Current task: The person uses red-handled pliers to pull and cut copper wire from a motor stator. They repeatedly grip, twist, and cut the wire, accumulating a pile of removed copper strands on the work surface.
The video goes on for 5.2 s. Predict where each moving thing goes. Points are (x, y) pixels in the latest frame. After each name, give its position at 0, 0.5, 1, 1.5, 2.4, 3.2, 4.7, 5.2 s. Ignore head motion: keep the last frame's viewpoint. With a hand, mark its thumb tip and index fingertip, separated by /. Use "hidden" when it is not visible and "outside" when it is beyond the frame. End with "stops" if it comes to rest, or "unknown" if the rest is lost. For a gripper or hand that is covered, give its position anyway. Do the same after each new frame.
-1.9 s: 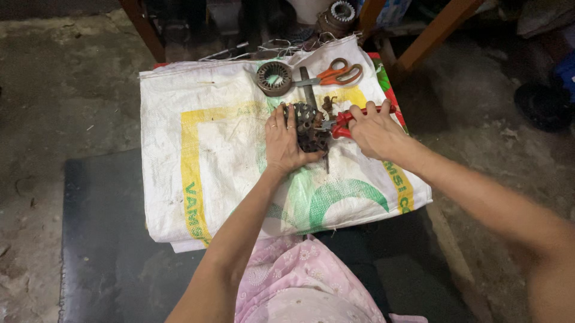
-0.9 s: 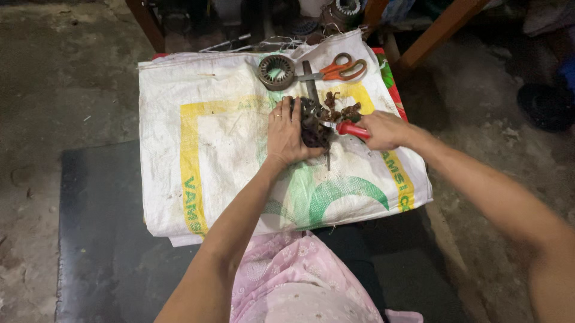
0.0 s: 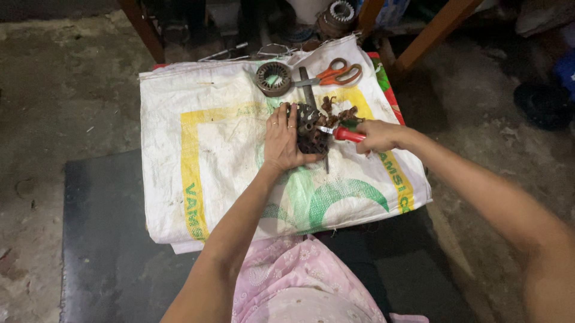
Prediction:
motor stator with shaft and copper windings: (307, 130) (307, 131) (307, 131) (307, 127) (292, 137) (299, 135) (313, 154) (317, 149)
left hand: (322, 156)/(291, 102) (319, 159)/(292, 103) (317, 160)/(293, 101) (321, 156)/(289, 101) (290, 119)/(286, 121) (300, 138)/(283, 119) (320, 176)/(306, 159) (326, 164)/(313, 149)
right hand: (361, 153)/(362, 145) (368, 144)/(366, 126) (368, 137)/(364, 122) (369, 138)/(366, 118) (361, 126)/(364, 124) (350, 156)/(354, 144) (346, 154)/(350, 143) (341, 152)/(344, 141)

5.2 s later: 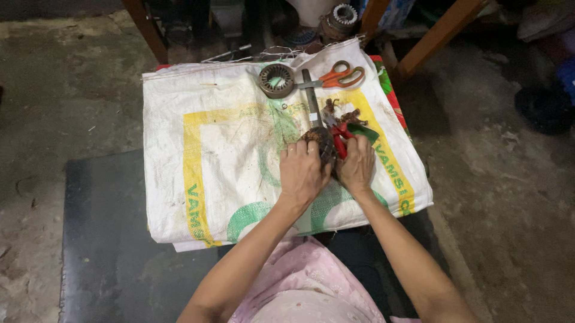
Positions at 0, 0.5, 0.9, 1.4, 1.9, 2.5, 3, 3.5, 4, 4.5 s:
red-handled pliers: (337, 135) (339, 134) (354, 129) (350, 131) (348, 131) (349, 131) (357, 131) (351, 135) (348, 136) (344, 158)
motor stator with shaft and copper windings: (318, 150) (321, 148) (312, 120) (318, 143) (311, 141) (311, 154) (298, 142) (299, 131) (302, 136) (294, 132)
left hand: (328, 164)/(314, 149) (319, 157)/(318, 149) (312, 131)/(304, 126) (332, 165)/(316, 148) (318, 89)/(319, 110) (335, 99)/(324, 125) (285, 82)/(290, 114) (275, 70)/(281, 104) (306, 97)/(293, 114) (275, 85)/(277, 115)
right hand: (342, 153)/(346, 142) (340, 154)/(347, 140) (350, 149)/(359, 139) (348, 147)/(357, 137) (347, 149)/(354, 137) (346, 149)/(355, 138) (349, 144)/(361, 140) (345, 146)/(355, 140) (341, 150)/(350, 139) (342, 173)/(345, 164)

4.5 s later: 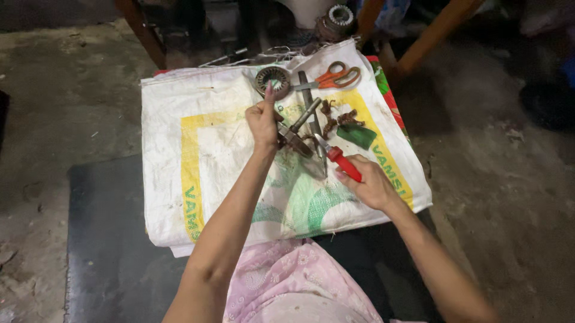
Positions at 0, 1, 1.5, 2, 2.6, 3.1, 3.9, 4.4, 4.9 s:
red-handled pliers: (341, 161) (329, 174) (328, 173) (329, 172) (328, 170) (328, 168) (322, 175) (316, 169) (318, 169)
left hand: (272, 90)/(275, 119) (293, 108)/(277, 124) (292, 108)/(279, 125) (292, 108)/(280, 125) (293, 107)/(280, 126) (297, 108)/(283, 126) (283, 98)/(287, 115) (277, 86)/(287, 113) (277, 94)/(280, 118)
right hand: (339, 175)/(342, 166) (328, 190)/(337, 194) (327, 191)/(331, 189) (327, 189)/(334, 193) (327, 187)/(332, 190) (326, 186)/(343, 192) (316, 188)/(318, 189) (315, 182)/(320, 180) (321, 182)/(328, 179)

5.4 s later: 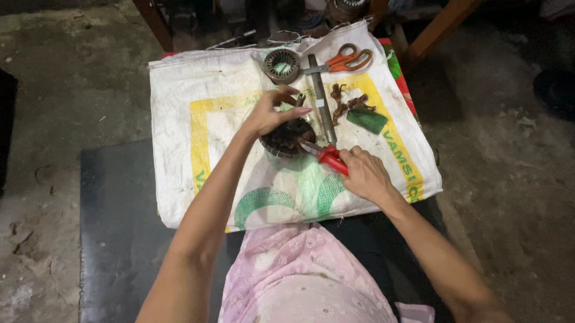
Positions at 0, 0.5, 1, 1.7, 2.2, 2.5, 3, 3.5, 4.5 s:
red-handled pliers: (329, 156) (339, 144) (344, 136) (337, 136) (340, 142) (341, 137) (343, 134) (343, 135) (347, 137)
motor stator with shaft and copper windings: (287, 136) (294, 134) (296, 134) (299, 136) (302, 133) (300, 132) (303, 132) stops
left hand: (303, 105)/(294, 101) (315, 110)/(306, 107) (310, 113)/(299, 110) (308, 117)/(299, 102) (318, 124)/(295, 100) (316, 122)/(291, 102) (311, 123)/(284, 99) (315, 125)/(285, 101) (318, 128)/(294, 111)
right hand: (346, 174)/(344, 159) (366, 156)/(361, 139) (367, 155)/(368, 143) (362, 144)/(359, 136) (366, 158)/(363, 143) (368, 148)/(360, 135) (372, 144)/(360, 136) (373, 144)/(357, 133) (369, 149)/(356, 136)

